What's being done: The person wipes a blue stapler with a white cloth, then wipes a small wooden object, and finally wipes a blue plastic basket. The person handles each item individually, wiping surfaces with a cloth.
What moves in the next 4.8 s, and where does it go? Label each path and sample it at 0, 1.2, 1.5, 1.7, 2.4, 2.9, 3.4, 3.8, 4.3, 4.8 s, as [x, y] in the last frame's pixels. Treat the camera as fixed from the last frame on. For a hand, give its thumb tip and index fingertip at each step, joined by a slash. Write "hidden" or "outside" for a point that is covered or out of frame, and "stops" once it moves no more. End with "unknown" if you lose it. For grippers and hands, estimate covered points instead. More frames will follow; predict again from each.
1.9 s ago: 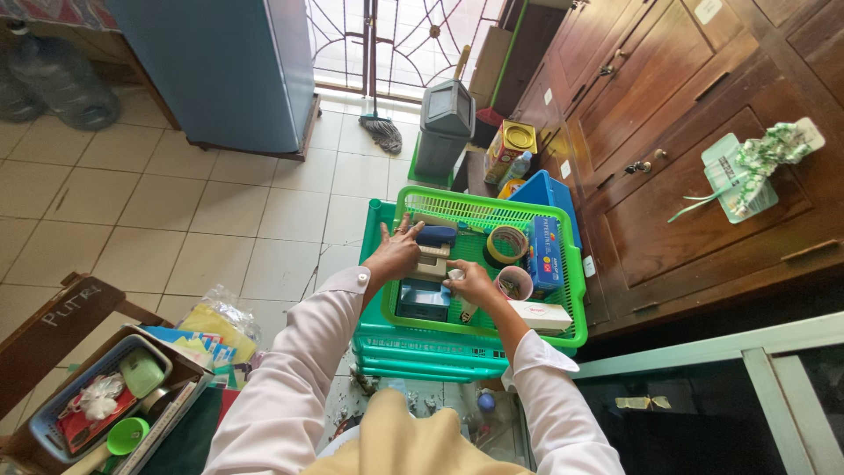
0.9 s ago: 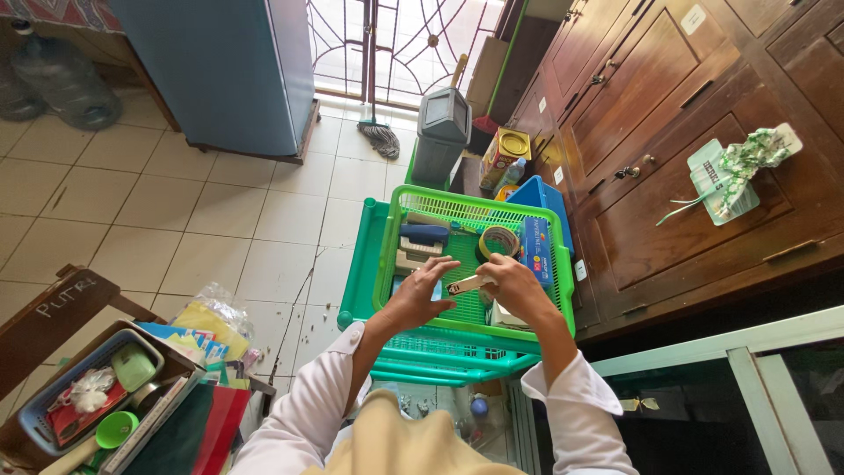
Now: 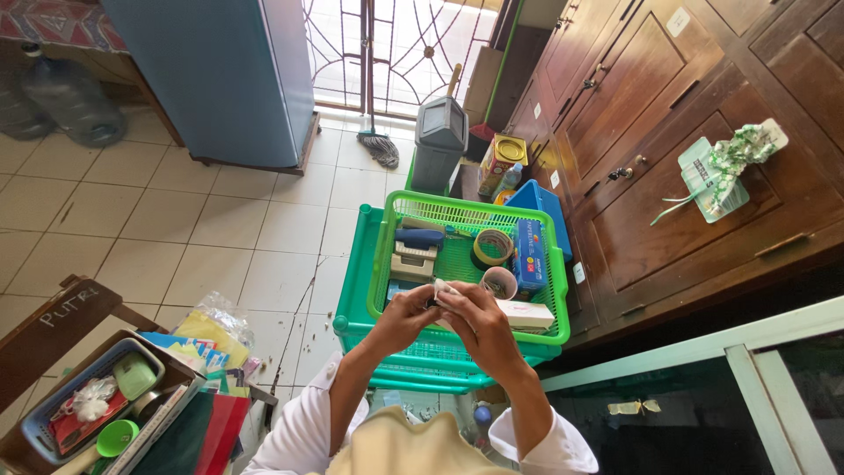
small beige stapler: [437, 296] [448, 275] [454, 283] [451, 282] [447, 286] [439, 276] [443, 282] [448, 287] [445, 290] [445, 278]
white wiping cloth: [444, 289] [451, 286] [497, 280] [494, 297] [475, 286] [449, 291] [439, 332] [448, 325] [477, 295] [434, 310]
left hand: [445, 309]/[452, 297] [434, 292]/[440, 272] [433, 292]/[443, 275] [428, 287]/[437, 275] [424, 293]/[431, 279] [426, 292]/[426, 275] [414, 288]/[423, 276] [430, 299]/[432, 285] [422, 294]/[423, 286] [420, 287]/[419, 281]
right hand: [446, 313]/[442, 293] [450, 295]/[451, 283] [500, 273]/[502, 263] [499, 287]/[510, 267] [476, 276]/[477, 267] [448, 291]/[450, 277] [444, 325]/[444, 314] [450, 308]/[454, 292] [489, 288]/[491, 274] [437, 309]/[439, 295]

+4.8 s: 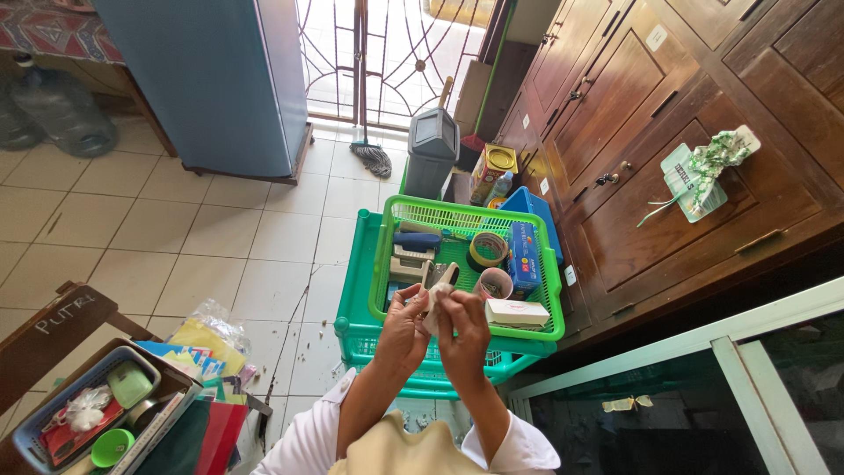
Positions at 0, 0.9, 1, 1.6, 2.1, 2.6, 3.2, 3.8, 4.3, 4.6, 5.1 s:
small beige stapler: [442, 281] [429, 293] [429, 293] [433, 306] [426, 294] [424, 292] [432, 300] [425, 295] [418, 296] [420, 312] [430, 322]
white wiping cloth: [434, 309] [449, 318] [443, 320] [444, 274] [445, 280] [450, 313] [451, 273] [445, 281] [463, 305] [436, 286] [468, 314]
left hand: [419, 290]/[417, 284] [407, 290]/[434, 289] [408, 289]/[435, 289] [416, 294]/[442, 305] [406, 284]/[435, 291] [403, 283]/[432, 286] [417, 289]/[442, 299] [409, 284]/[432, 287] [398, 281]/[425, 284] [410, 291]/[431, 301] [419, 311]/[435, 317]
right hand: [437, 307]/[439, 294] [452, 312]/[456, 296] [448, 317]/[452, 300] [443, 279]/[445, 267] [445, 287]/[447, 271] [445, 306]/[445, 288] [451, 269]/[452, 258] [445, 286]/[447, 269] [470, 301]/[472, 287] [434, 304]/[437, 278] [480, 294]/[473, 296]

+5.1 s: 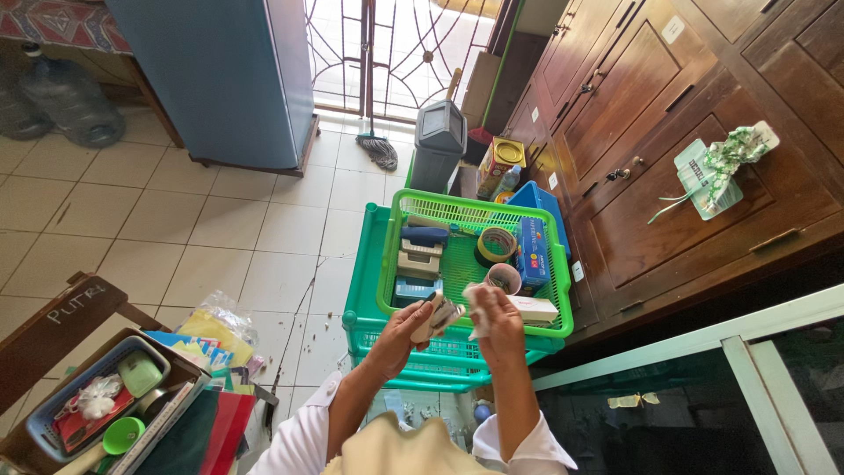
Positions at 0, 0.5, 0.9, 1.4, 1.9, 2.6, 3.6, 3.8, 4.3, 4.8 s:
small beige stapler: [438, 317] [441, 338] [448, 329] [465, 262] [422, 217] [424, 243] stops
white wiping cloth: [476, 309] [476, 341] [480, 332] [498, 272] hidden hidden hidden hidden hidden hidden
left hand: [427, 305]/[442, 312] [434, 350]/[436, 324] [438, 342]/[441, 308] [407, 290]/[402, 264] [408, 307]/[396, 272] [406, 294]/[394, 267] [411, 297]/[401, 264] stops
right hand: [488, 289]/[481, 291] [458, 343]/[456, 318] [457, 340]/[454, 314] [480, 264]/[480, 253] [433, 218]/[436, 207] [436, 244]/[436, 235] [420, 255]/[425, 241] [423, 254]/[425, 244] [430, 251]/[429, 244] [432, 240]/[432, 238]

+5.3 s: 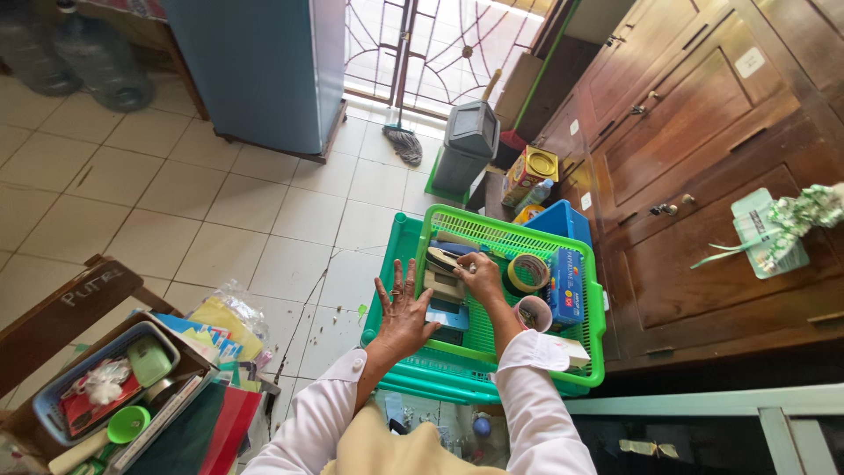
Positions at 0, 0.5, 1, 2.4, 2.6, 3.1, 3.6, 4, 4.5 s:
white wiping cloth: hidden [457, 297] [468, 368] outside outside outside outside outside hidden
left hand: [440, 326]/[432, 290] [449, 313]/[444, 286] [458, 354]/[459, 360] outside outside outside outside outside outside
right hand: [454, 270]/[460, 260] [458, 308]/[466, 281] [468, 387]/[475, 354] outside outside outside outside outside outside

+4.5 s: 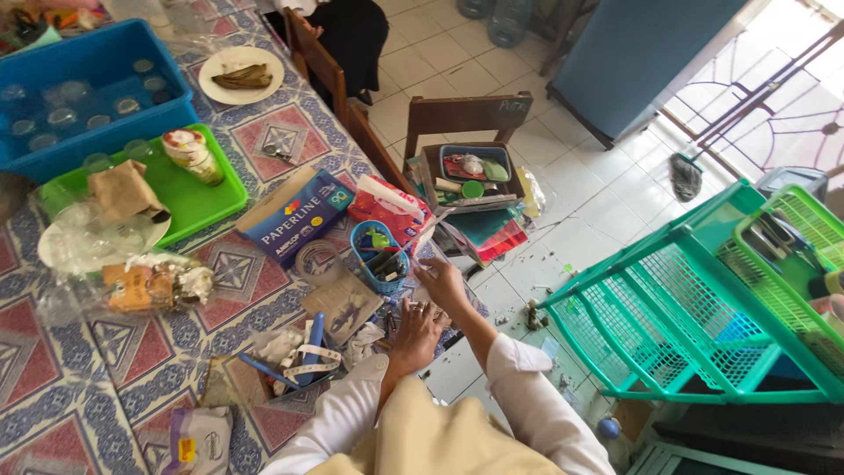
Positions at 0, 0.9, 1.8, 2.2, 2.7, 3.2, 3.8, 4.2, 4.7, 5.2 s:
small blue plastic basket: [380, 257] [416, 267] [399, 276] [376, 269] [356, 263] [350, 268] [337, 264] [328, 265] [315, 256] [274, 240]
small printed cardboard box: [433, 321] [416, 342] [397, 343] [397, 343] [397, 343] [397, 343] [397, 343] [394, 345] [400, 341] [400, 341]
clear plastic ruler: [421, 235] [477, 245] [475, 239] [469, 266] [449, 275] [443, 257] stops
small lime green plastic item: [376, 239] [411, 249] [388, 261] [390, 278] [392, 298] [394, 315] stops
left hand: [436, 338]/[443, 312] [408, 336]/[414, 322] [383, 302]/[389, 244] [361, 287]/[371, 242] [349, 281]/[368, 249] [345, 280]/[364, 259] [336, 279]/[363, 258] [328, 278]/[350, 256] [321, 271]/[341, 249] [288, 261]/[305, 232]
right hand: [418, 269]/[422, 261] [456, 271]/[454, 260] [445, 273]/[441, 268] [435, 278]/[429, 260] [433, 269]/[423, 270] [433, 281]/[424, 289] [415, 289]/[423, 287] [408, 359]/[407, 305] [414, 300]/[417, 266] [402, 296]/[400, 266]

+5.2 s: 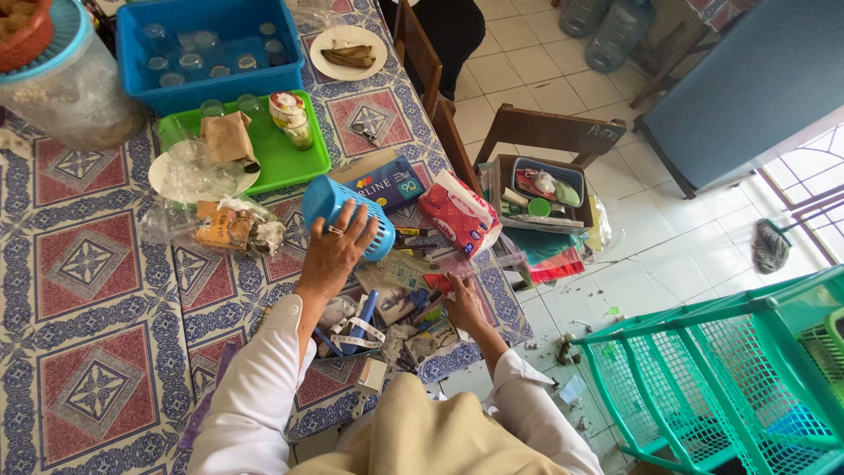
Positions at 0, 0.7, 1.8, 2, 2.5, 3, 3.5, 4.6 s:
white wiping cloth: hidden [486, 286] [490, 377] [490, 372] [475, 339] [474, 337] [506, 341] [503, 365]
small blue plastic basket: [348, 219] [409, 242] [374, 233] [350, 248] [369, 256] [368, 235] [434, 293] [464, 360]
left hand: [353, 241]/[374, 219] [391, 263]/[380, 216] [401, 265]/[407, 246] [398, 261]/[396, 245] [406, 255]/[405, 244] [405, 244]/[408, 237] [408, 308]/[426, 265] [432, 373]/[472, 361]
right hand: [444, 300]/[449, 271] [484, 292]/[490, 268] [500, 384]/[505, 364] [499, 376]/[506, 356] [483, 342]/[489, 324] [481, 338]/[486, 321] [515, 349]/[524, 329] [490, 364]/[496, 343]

